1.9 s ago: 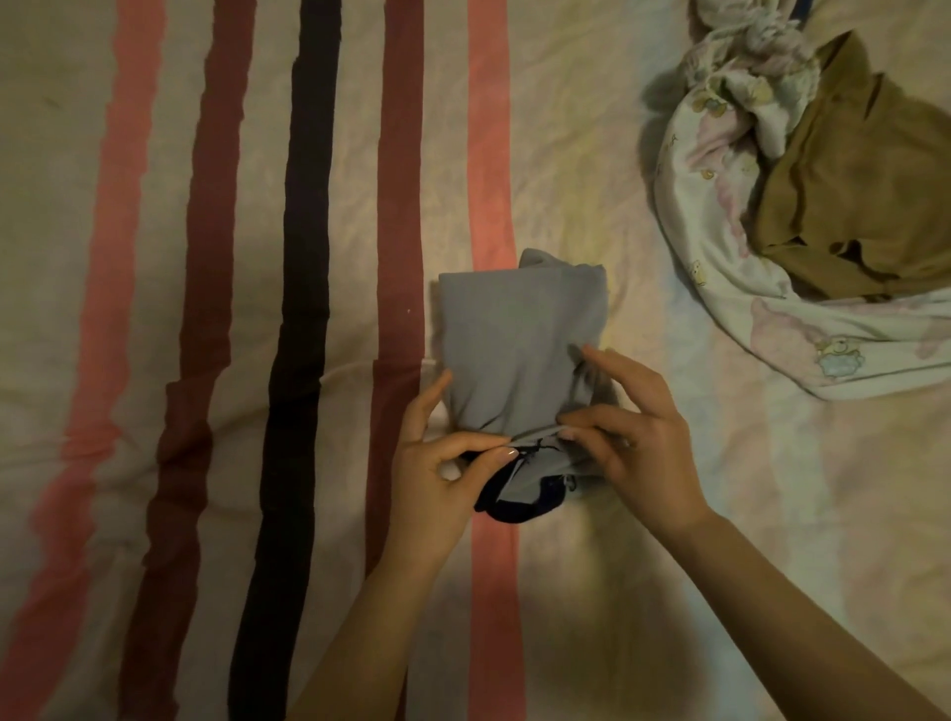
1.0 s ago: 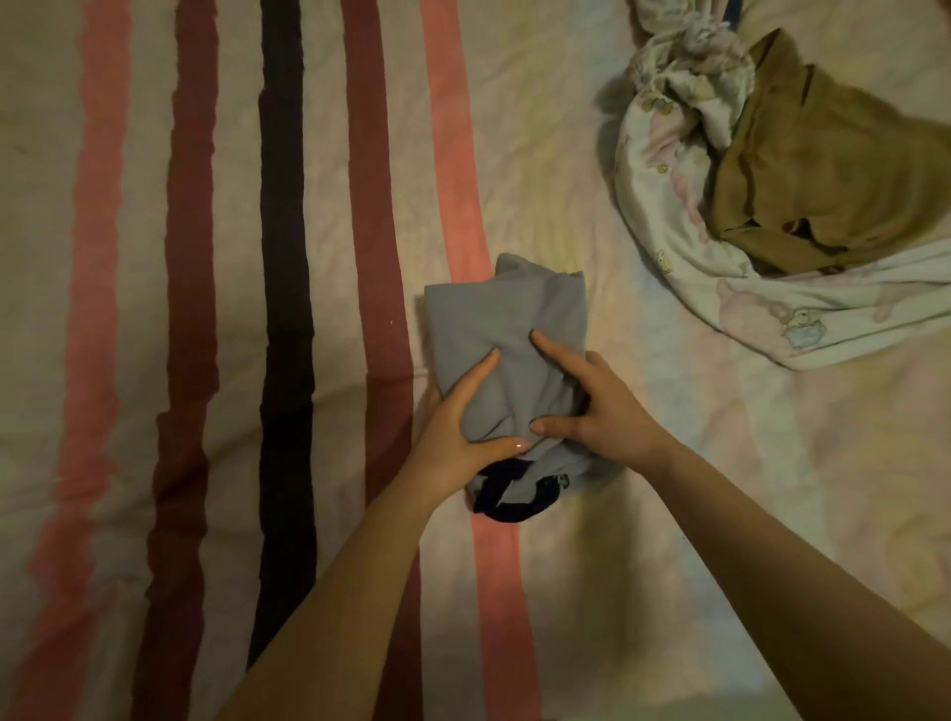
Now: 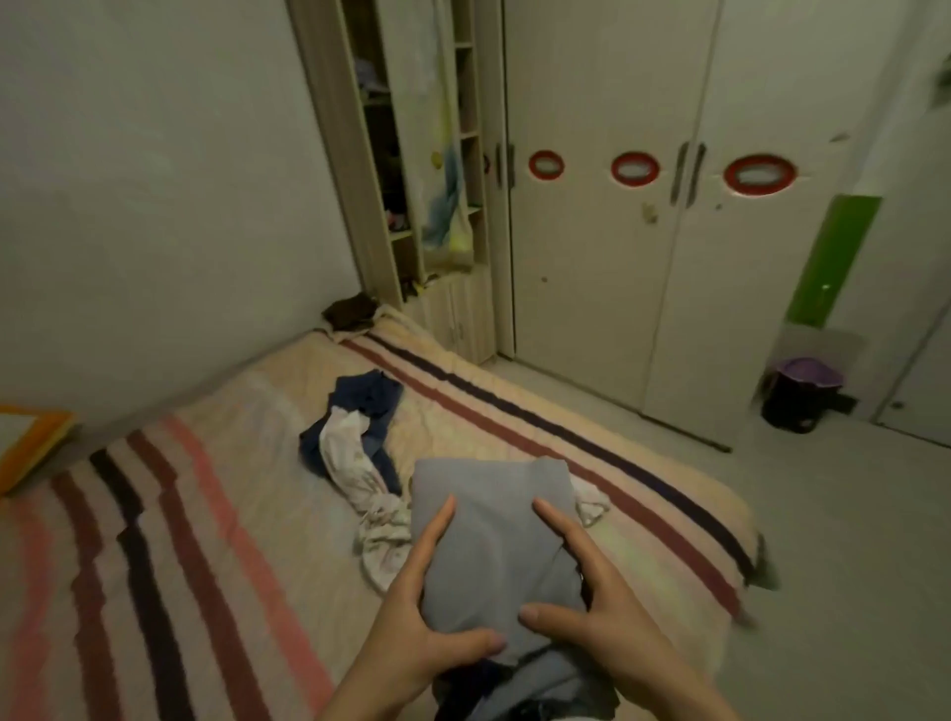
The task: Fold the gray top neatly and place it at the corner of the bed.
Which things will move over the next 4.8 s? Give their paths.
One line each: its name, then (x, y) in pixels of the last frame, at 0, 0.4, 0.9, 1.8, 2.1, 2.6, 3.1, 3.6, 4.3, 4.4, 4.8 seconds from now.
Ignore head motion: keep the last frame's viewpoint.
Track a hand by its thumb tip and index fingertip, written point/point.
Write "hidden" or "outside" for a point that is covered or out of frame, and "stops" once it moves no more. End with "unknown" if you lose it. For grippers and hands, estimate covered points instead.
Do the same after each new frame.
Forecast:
gray top with dark collar: (501, 580) (874, 417) (927, 317) (744, 211) (679, 217) (553, 209) (461, 215) (393, 236) (347, 294) (350, 302) (347, 294)
left hand: (511, 646)/(454, 500) (946, 453)/(847, 325) outside/(924, 243) (765, 199)/(738, 174) (692, 208)/(664, 190) (562, 205)/(537, 188) (466, 216)/(442, 205) (397, 244)/(374, 234) (351, 293)/(335, 289) stops
right hand: (513, 608)/(536, 496) outside outside (761, 197)/(755, 170) (686, 210)/(674, 186) (558, 204)/(546, 189) (461, 216)/(449, 202) (394, 240)/(383, 228) (348, 294)/(348, 285) (353, 302)/(353, 295) (352, 293)/(349, 286)

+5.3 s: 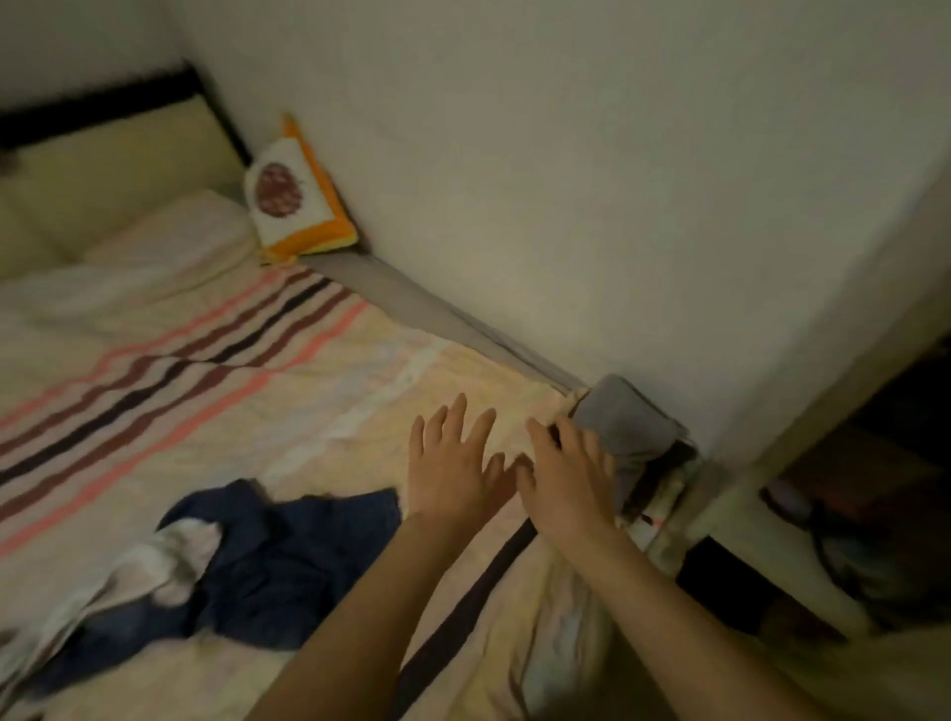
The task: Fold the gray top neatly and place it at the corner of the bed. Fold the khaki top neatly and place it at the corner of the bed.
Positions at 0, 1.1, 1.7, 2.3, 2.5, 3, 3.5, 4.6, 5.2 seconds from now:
right hand: (516, 454)/(530, 406) outside outside outside outside outside outside outside unknown

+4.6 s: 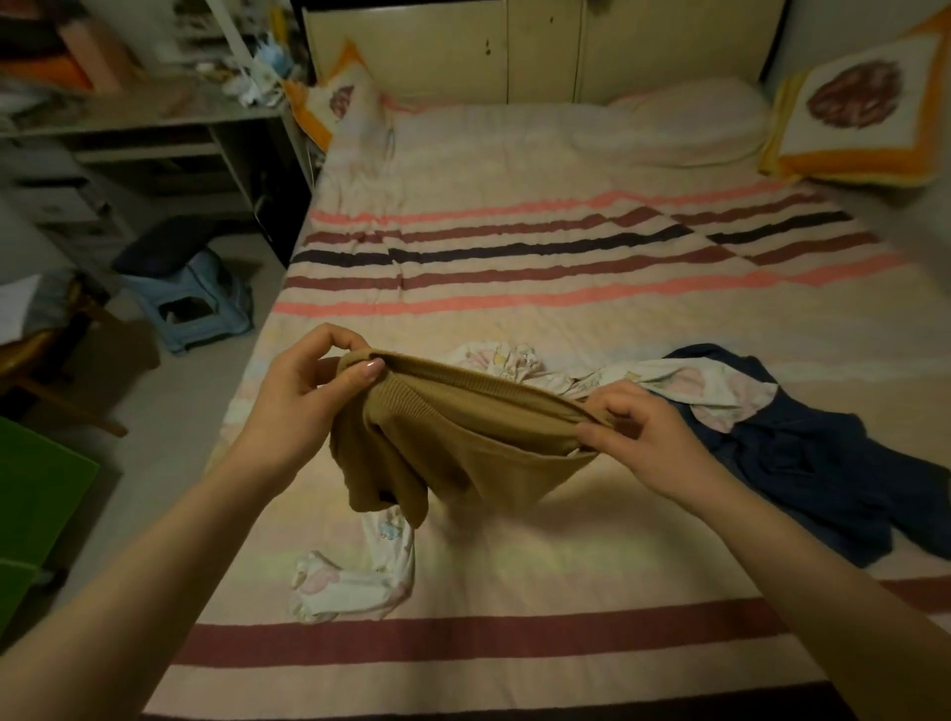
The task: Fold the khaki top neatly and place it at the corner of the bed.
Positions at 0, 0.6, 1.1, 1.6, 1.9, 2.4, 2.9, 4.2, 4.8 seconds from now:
khaki knit top: (461, 439) (571, 669) hidden hidden hidden outside (546, 621) (518, 591) (513, 592)
left hand: (373, 356)/(376, 355) (360, 466)/(372, 431) (426, 562)/(448, 516) unknown
right hand: (567, 425)/(579, 437) (747, 518)/(711, 493) outside unknown

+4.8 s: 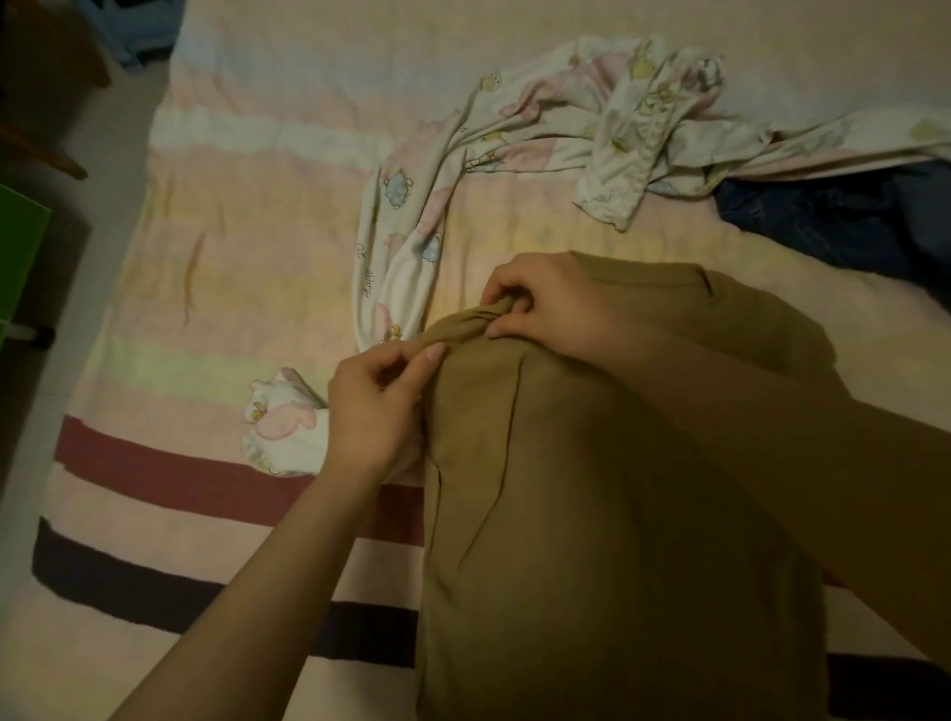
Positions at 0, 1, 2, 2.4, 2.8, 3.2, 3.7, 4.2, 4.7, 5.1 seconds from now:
khaki knit top: (624, 498) (684, 517) (717, 548) (713, 535) (711, 538) (739, 540) (733, 526) (721, 523) (728, 537) (740, 574)
left hand: (439, 342)/(441, 371) (803, 424)/(809, 441) (661, 594)/(631, 524) (619, 717)/(570, 644) outside/(560, 703) outside outside outside outside outside
right hand: (484, 335)/(484, 308) (751, 353)/(757, 325) (714, 547)/(727, 491) (691, 611)/(728, 550) (664, 620)/(675, 585) (809, 678)/(817, 651) (783, 670)/(802, 620) (804, 720)/(821, 652) outside outside

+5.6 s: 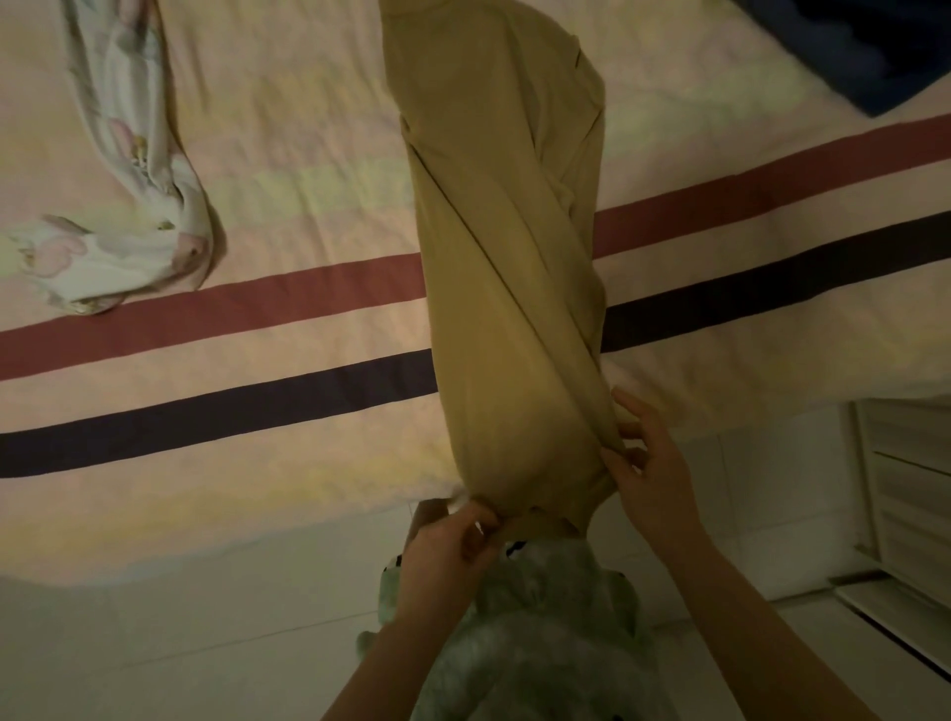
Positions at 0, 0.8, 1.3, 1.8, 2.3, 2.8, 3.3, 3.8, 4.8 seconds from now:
khaki knit top: (508, 265) (511, 252) (514, 248) (514, 223) (511, 189) (501, 178) (492, 96) (495, 183) (503, 224)
left hand: (501, 530)/(499, 520) (470, 288)/(458, 251) (563, 83)/(577, 29) (568, 3)/outside (440, 3)/outside (429, 33)/outside outside (453, 108)/(457, 98) (437, 62)/(439, 51)
right hand: (602, 448)/(611, 391) (593, 239)/(608, 204) (583, 116)/(611, 84) (616, 34)/(611, 37) (520, 14)/outside (481, 11)/outside outside (533, 115)/(534, 94) (552, 39)/(566, 43)

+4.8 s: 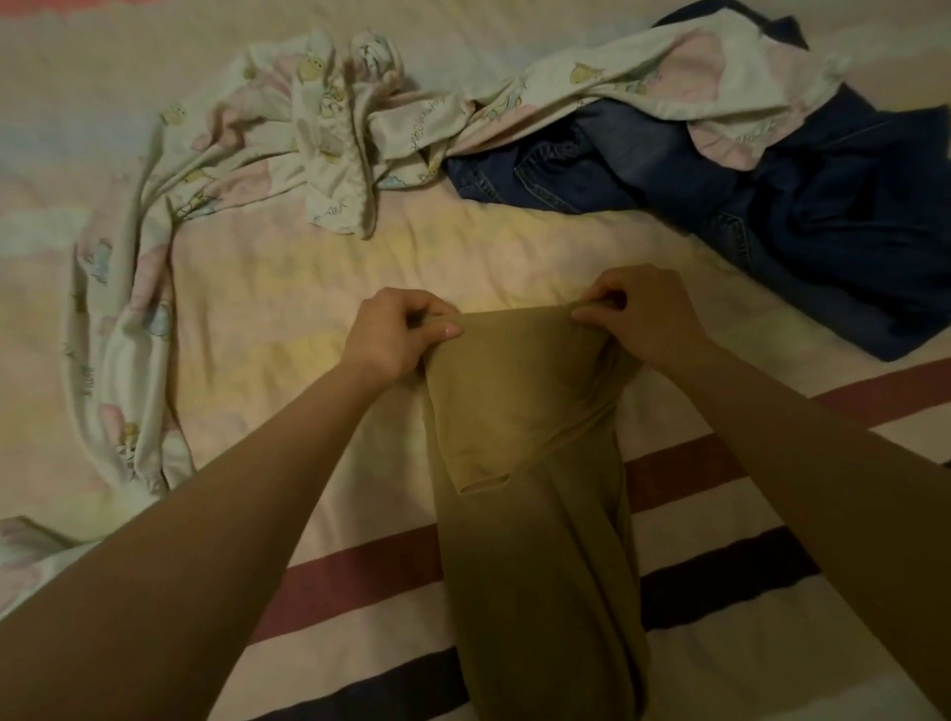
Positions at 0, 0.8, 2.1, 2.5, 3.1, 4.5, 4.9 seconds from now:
khaki knit top: (535, 498) (537, 492) (556, 616) (569, 625) (582, 568) (571, 644) (569, 653)
left hand: (455, 329)/(456, 317) (461, 338)/(456, 321) (536, 638)/(499, 510) (536, 610)/(482, 488) (510, 526)/(493, 467) (523, 648)/(504, 542) (485, 601)/(475, 572)
right hand: (569, 308)/(582, 309) (585, 346)/(608, 331) (579, 632)/(568, 506) (597, 557)/(622, 451) (658, 474)/(649, 415) (599, 632)/(610, 520) (612, 621)/(642, 506)

